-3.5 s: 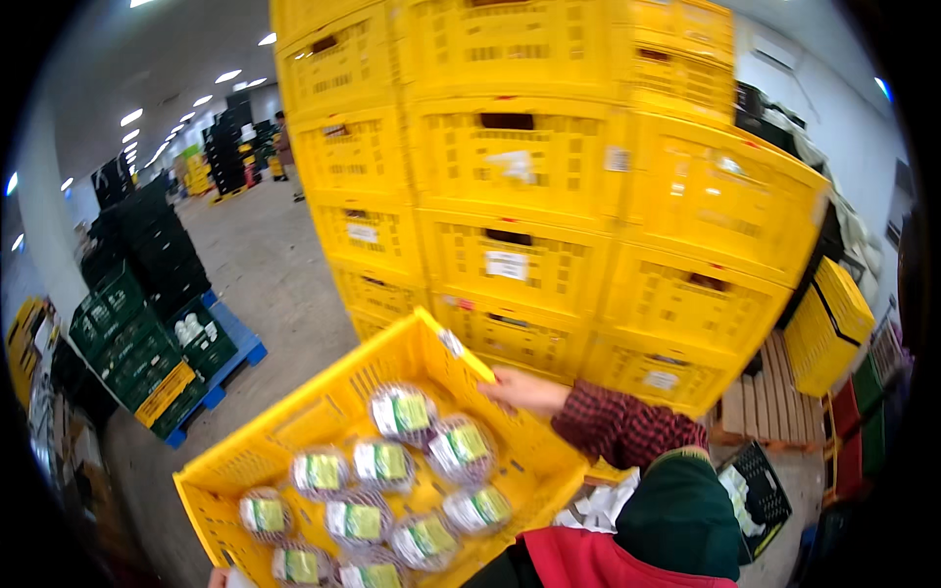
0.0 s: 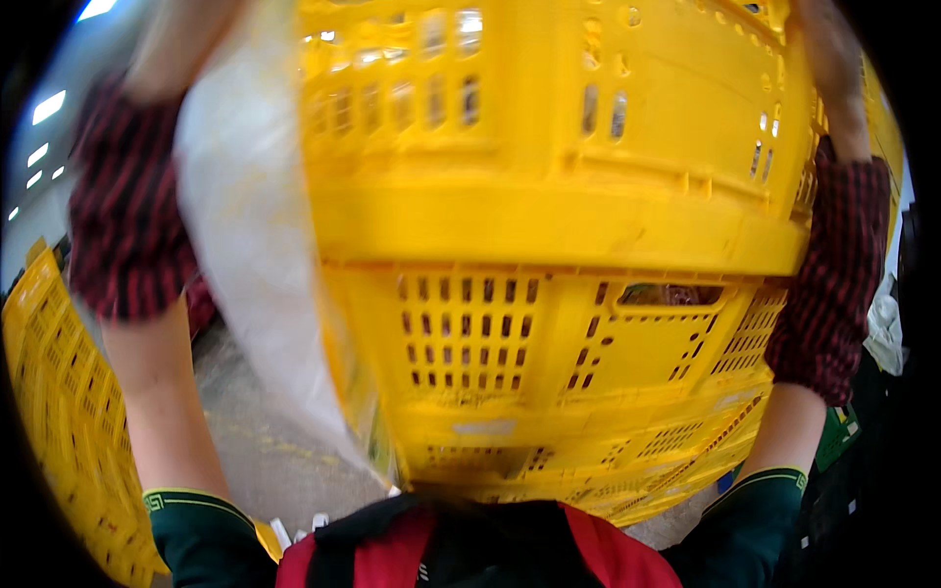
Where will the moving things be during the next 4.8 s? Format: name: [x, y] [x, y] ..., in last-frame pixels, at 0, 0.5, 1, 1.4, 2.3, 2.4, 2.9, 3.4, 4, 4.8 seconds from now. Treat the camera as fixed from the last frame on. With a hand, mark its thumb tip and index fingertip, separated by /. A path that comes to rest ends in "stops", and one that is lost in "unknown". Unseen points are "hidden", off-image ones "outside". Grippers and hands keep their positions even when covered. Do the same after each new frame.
yellow crate of wrapped red cabbages: [544, 118] [575, 115] [609, 112] [589, 118] [601, 111] [613, 107] [573, 148] hidden hidden hidden
long white strip of labels: [265, 250] [378, 255] [423, 254] [401, 265] [396, 276] [402, 255] [195, 494] outside outside [175, 557]
green and white sticker label: hidden hidden hidden hidden hidden hidden hidden [325, 587] [200, 580] [157, 442]
left hand: outside outside outside outside outside outside [90, 408]/[96, 407] outside/[304, 583] outside [180, 561]/[174, 560]
right hand: outside outside [774, 7]/outside [756, 12]/outside [759, 10]/[750, 0] [767, 2]/outside [736, 84]/[723, 51] [328, 587]/[324, 583] [207, 557]/[195, 555] [150, 427]/[152, 428]

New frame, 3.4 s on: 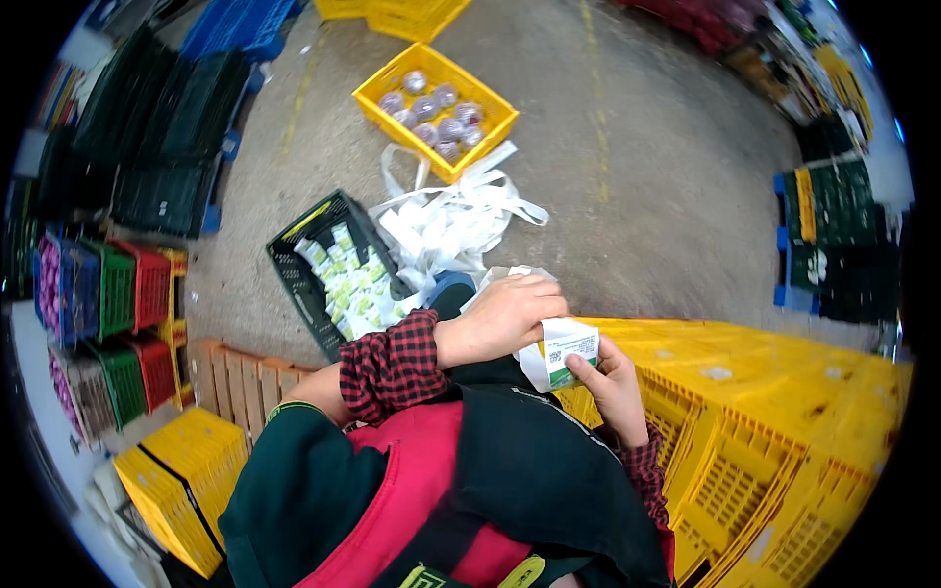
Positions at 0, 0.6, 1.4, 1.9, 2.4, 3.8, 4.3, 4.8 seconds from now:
long white strip of labels: [537, 345] [447, 186] [447, 74] [559, 114] [610, 146] [524, 127] [492, 127] [506, 111]
green and white sticker label: [570, 357] [483, 155] [574, 19] [553, 16] [496, 81] [459, 138] stops
left hand: [553, 328]/[560, 317] [459, 186]/[471, 175] [447, 82]/[441, 74] [577, 133]/[569, 128] [664, 134]/[652, 134] [523, 138]/[522, 139] [489, 132]/[490, 136] [499, 122]/[492, 120]
right hand: [569, 358]/[565, 339] [536, 164]/[530, 146] [586, 6]/[585, 8] [555, 2]/[552, 3] [485, 75]/[479, 75] [477, 134]/[468, 137] [481, 121]/[481, 130] [491, 105]/[490, 112]

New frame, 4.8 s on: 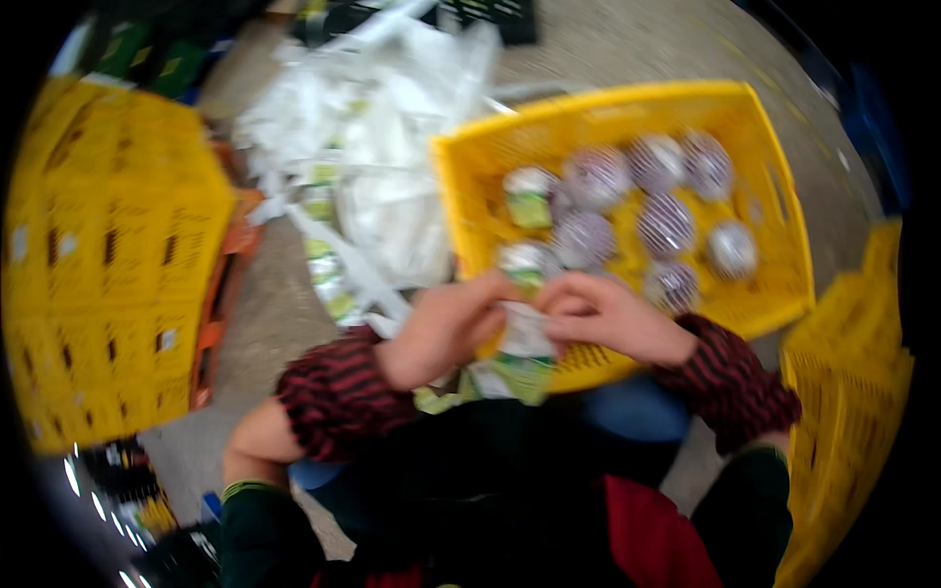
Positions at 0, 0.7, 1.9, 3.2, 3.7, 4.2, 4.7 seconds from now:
long white strip of labels: [507, 360] [489, 340] [514, 356] [499, 326] [531, 314] [541, 352] [526, 325]
green and white sticker label: [526, 335] [573, 252] [587, 237] stops
left hand: [492, 319]/[507, 301] [454, 327]/[459, 305] [461, 333]/[466, 318] [484, 286]/[485, 279] [537, 289]/[573, 243] [537, 306]/[558, 290] [548, 293]/[563, 275]
right hand: [549, 327]/[538, 318] [607, 252]/[604, 240] [612, 299]/[620, 279] [583, 178]/[602, 143] [546, 311]/[527, 302] [670, 150]/[682, 135] [596, 198]/[594, 179]

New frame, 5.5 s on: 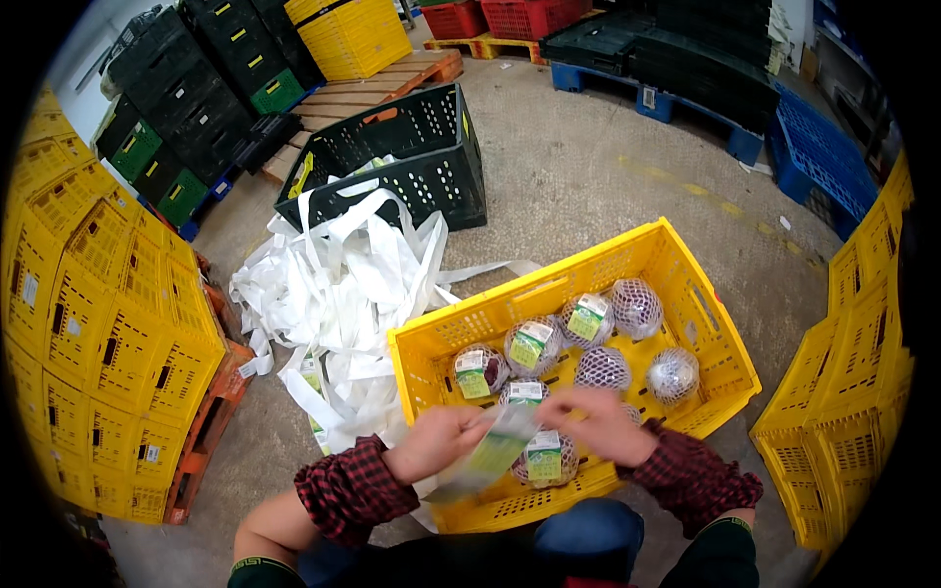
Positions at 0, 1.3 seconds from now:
long white strip of labels: [478, 463] [500, 456]
green and white sticker label: [504, 440] [652, 301]
left hand: [490, 427]/[483, 426] [515, 417]/[519, 409]
right hand: [545, 422]/[542, 411] [564, 396]/[549, 388]

